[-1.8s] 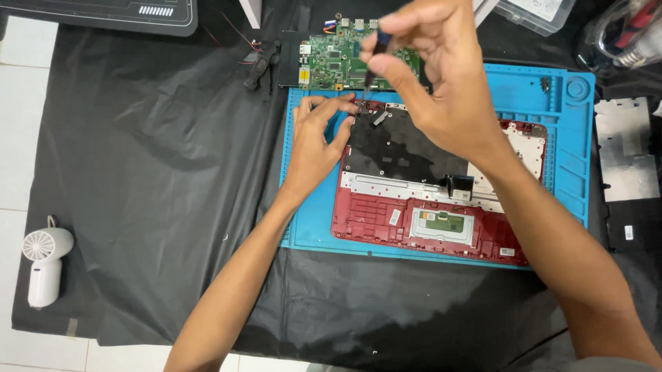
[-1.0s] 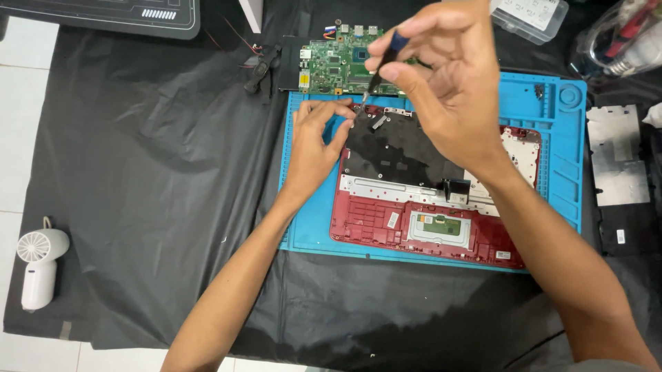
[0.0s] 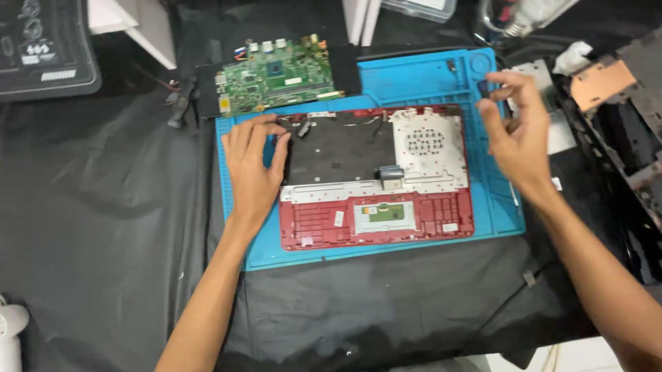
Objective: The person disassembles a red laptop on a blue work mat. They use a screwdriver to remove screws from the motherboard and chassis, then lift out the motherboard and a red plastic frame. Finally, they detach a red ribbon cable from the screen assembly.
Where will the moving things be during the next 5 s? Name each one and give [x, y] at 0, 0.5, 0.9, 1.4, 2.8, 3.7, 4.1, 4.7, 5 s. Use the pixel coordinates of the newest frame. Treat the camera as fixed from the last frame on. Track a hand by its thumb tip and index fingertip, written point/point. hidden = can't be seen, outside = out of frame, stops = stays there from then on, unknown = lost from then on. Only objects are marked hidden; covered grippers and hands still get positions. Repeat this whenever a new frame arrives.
blue-capped black screwdriver: [499, 139] [494, 156] [495, 160] [493, 158] [417, 67] [274, 80] [275, 81] [247, 86] [243, 87]
left hand: [288, 137]/[282, 133] [409, 84]/[415, 77] [426, 69]/[438, 65] [430, 69]/[432, 66] [271, 126]/[272, 114] [274, 135]/[280, 123] stops
right hand: [484, 103]/[493, 80] [478, 120]/[488, 95] [480, 123]/[488, 98] [479, 123]/[484, 99] [413, 62]/[433, 10] [282, 66]/[290, 30] [283, 68]/[295, 30] [237, 69]/[240, 34] [236, 73]/[236, 36]

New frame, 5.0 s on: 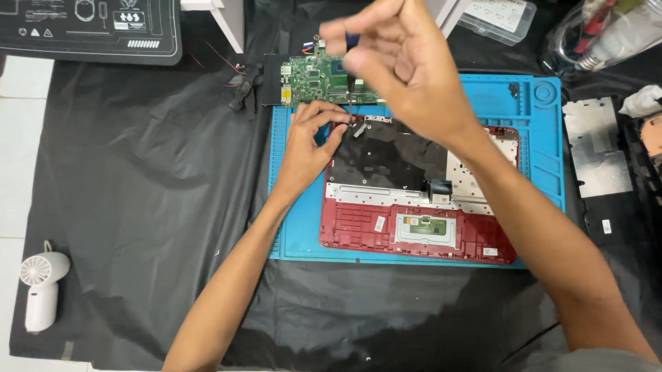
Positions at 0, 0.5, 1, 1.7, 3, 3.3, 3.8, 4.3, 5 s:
blue-capped black screwdriver: [352, 76] [356, 77] [357, 83] [526, 122] [614, 189] [609, 190] stops
left hand: [345, 129]/[348, 120] [345, 130]/[348, 120] [346, 129]/[349, 118] [348, 126]/[340, 123] [461, 103]/[479, 99] [465, 114]/[493, 105] [460, 108]/[485, 99] [457, 113]/[495, 95] [457, 116]/[501, 98]
right hand: [348, 62]/[360, 26] [351, 67]/[363, 33] [353, 78]/[368, 48] [516, 105]/[521, 91] [550, 150]/[553, 127] stops

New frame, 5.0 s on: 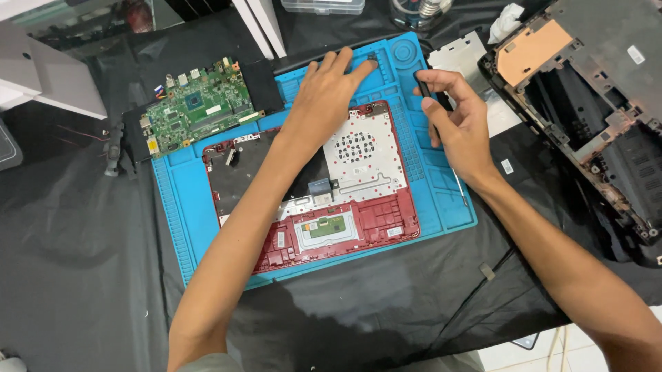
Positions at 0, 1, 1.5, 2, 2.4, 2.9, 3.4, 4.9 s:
blue-capped black screwdriver: [443, 142] [417, 155] [382, 191] stops
red laptop palmrest frame: [311, 187] [311, 187] [311, 187] [310, 194] [296, 188] [308, 191] [312, 198] [301, 199]
left hand: [338, 94]/[370, 62] [320, 126]/[325, 106] [231, 223]/[215, 199] [282, 283]/[235, 249] [235, 262]/[193, 247] [258, 277]/[221, 257] [282, 241]/[246, 200] [300, 175]/[275, 123]
right hand: [425, 101]/[422, 77] [417, 104]/[415, 76] [413, 156]/[407, 125] [392, 260]/[409, 197] [413, 230]/[413, 188] [422, 244]/[422, 209] [406, 235]/[411, 196] [337, 168]/[355, 105]

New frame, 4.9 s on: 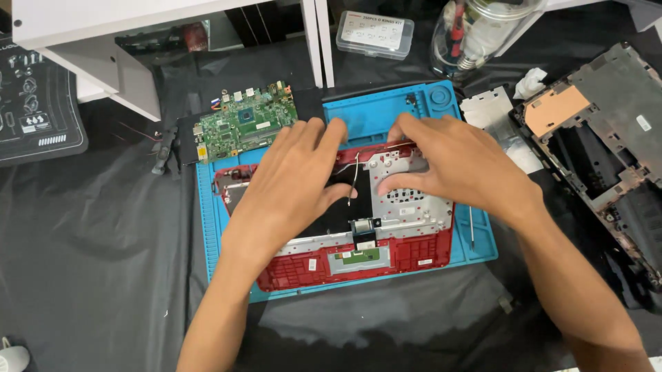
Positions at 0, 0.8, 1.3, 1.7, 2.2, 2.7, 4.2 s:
left hand: [347, 194]/[336, 145] [346, 155]/[338, 153] [353, 160]/[353, 154] [351, 142]/[341, 142] [385, 168]/[381, 162] [385, 166]/[366, 133] [288, 153]/[275, 131]
right hand: [381, 192]/[402, 139] [380, 194]/[401, 141] [382, 194]/[401, 141] [386, 186]/[398, 135] [412, 173]/[412, 144] [406, 170]/[404, 144] [419, 288]/[426, 238]

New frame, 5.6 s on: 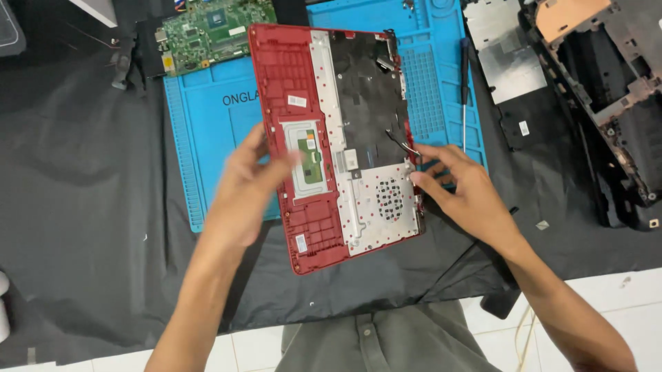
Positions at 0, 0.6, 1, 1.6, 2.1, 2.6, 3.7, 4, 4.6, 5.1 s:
red laptop palmrest frame: [337, 147] [385, 142] [369, 151] [340, 155] [340, 157] [336, 151] [337, 158] [343, 156] [315, 156] [323, 159]
left hand: [292, 156]/[284, 117] [411, 158]/[362, 51] [360, 172]/[328, 83] [307, 185]/[284, 128] [305, 185]/[284, 131] [303, 183]/[280, 128] [308, 181]/[284, 127] [314, 183]/[284, 122] [275, 174]/[257, 122] [279, 178]/[262, 131]
right hand: [415, 179]/[416, 149] [418, 170]/[414, 154] [421, 172]/[414, 151] [419, 152]/[433, 152] [394, 48]/[400, 43] [424, 187]/[431, 172] [435, 225]/[426, 212] [436, 223]/[431, 219] [441, 209]/[445, 206] [376, 85]/[379, 60]

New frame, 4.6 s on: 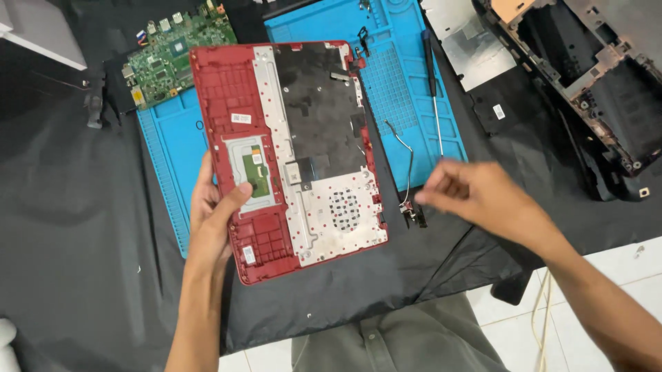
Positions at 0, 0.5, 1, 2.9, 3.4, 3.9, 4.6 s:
blue-capped black screwdriver: [432, 92] [432, 92] [432, 92] [432, 92] [432, 92] [432, 92] outside
red laptop palmrest frame: [290, 162] [300, 164] [293, 162] [317, 130] [324, 127] [326, 146] [314, 115]
black laptop screen assembly: [385, 170] [385, 170] [385, 170] [650, 37] [655, 20] outside outside
left hand: [250, 185]/[229, 136] [257, 188]/[237, 143] [247, 187]/[231, 141] [266, 160]/[246, 109] [280, 147]/[261, 96] [287, 149]/[270, 120] [276, 134]/[282, 114]
right hand: [423, 201]/[428, 197] [339, 85]/[339, 61] [387, 63]/[391, 57] outside outside [602, 5]/[605, 3] [431, 18]/outside

